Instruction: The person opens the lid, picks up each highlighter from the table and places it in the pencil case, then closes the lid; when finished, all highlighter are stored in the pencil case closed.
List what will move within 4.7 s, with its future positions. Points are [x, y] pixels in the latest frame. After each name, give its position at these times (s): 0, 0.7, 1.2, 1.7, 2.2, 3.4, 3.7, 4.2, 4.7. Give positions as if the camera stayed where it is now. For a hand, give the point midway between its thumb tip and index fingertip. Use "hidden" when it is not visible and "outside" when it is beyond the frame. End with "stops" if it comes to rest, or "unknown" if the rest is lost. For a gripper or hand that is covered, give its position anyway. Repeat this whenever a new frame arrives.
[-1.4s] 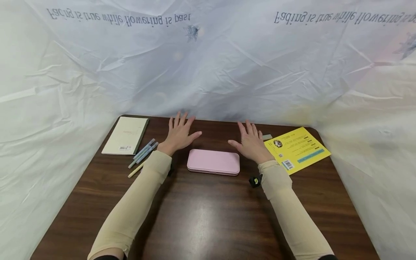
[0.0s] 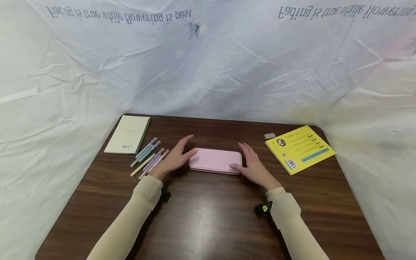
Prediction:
left hand: [195, 143] [196, 153] [198, 156] [199, 157] stops
right hand: [236, 155] [235, 163] [235, 164] [234, 165] [233, 165] [234, 165] stops

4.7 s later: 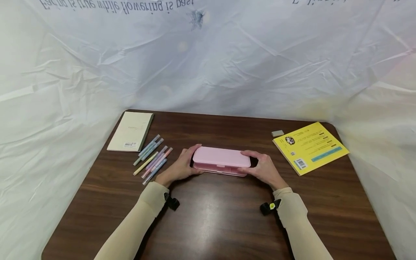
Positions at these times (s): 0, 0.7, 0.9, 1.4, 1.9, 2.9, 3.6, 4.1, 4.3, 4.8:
pink pencil case: [222, 160] [222, 160] [222, 160] [221, 158] [222, 153] [223, 150] stops
right hand: [241, 162] [242, 157] [242, 156] [247, 147] [247, 137] [243, 151] [242, 159] unknown

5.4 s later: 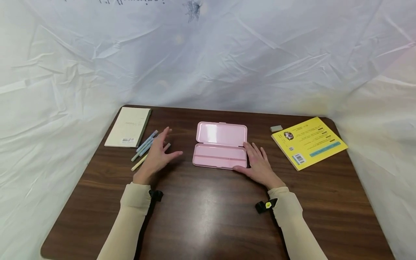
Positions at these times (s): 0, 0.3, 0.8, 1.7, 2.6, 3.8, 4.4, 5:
yellow highlighter: [141, 162] [141, 162] [141, 162] [141, 162] [145, 158] [145, 156] [145, 154] [153, 146]
left hand: [175, 140] [166, 143] [152, 155] [134, 161] [137, 163] [136, 160] [136, 158] [145, 150]

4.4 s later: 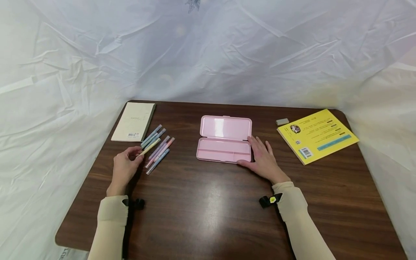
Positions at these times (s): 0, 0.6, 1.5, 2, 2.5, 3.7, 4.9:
yellow highlighter: [149, 149] [156, 141] [186, 136] [204, 141] [212, 146] [217, 154] [216, 158]
left hand: [140, 153] [149, 145] [182, 137] [199, 142] [208, 146] [213, 152] [210, 152]

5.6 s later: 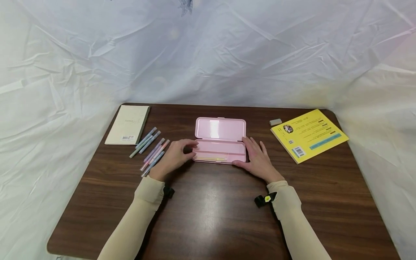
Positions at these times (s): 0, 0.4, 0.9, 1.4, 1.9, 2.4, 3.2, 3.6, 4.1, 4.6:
left hand: [198, 149] [187, 147] [156, 143] [132, 145] [133, 149] [135, 150] [134, 150] [133, 149] [133, 147] [134, 144]

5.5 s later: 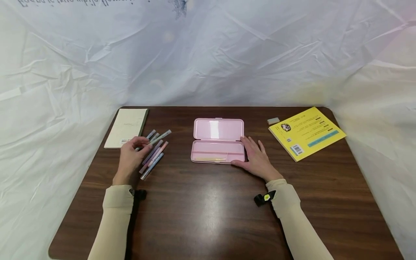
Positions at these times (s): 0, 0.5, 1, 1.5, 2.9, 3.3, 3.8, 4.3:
pale green highlighter: [159, 139] [171, 138] [180, 139] [191, 142] [210, 153] stops
left hand: [149, 144] [162, 142] [174, 141] [185, 144] [205, 154] stops

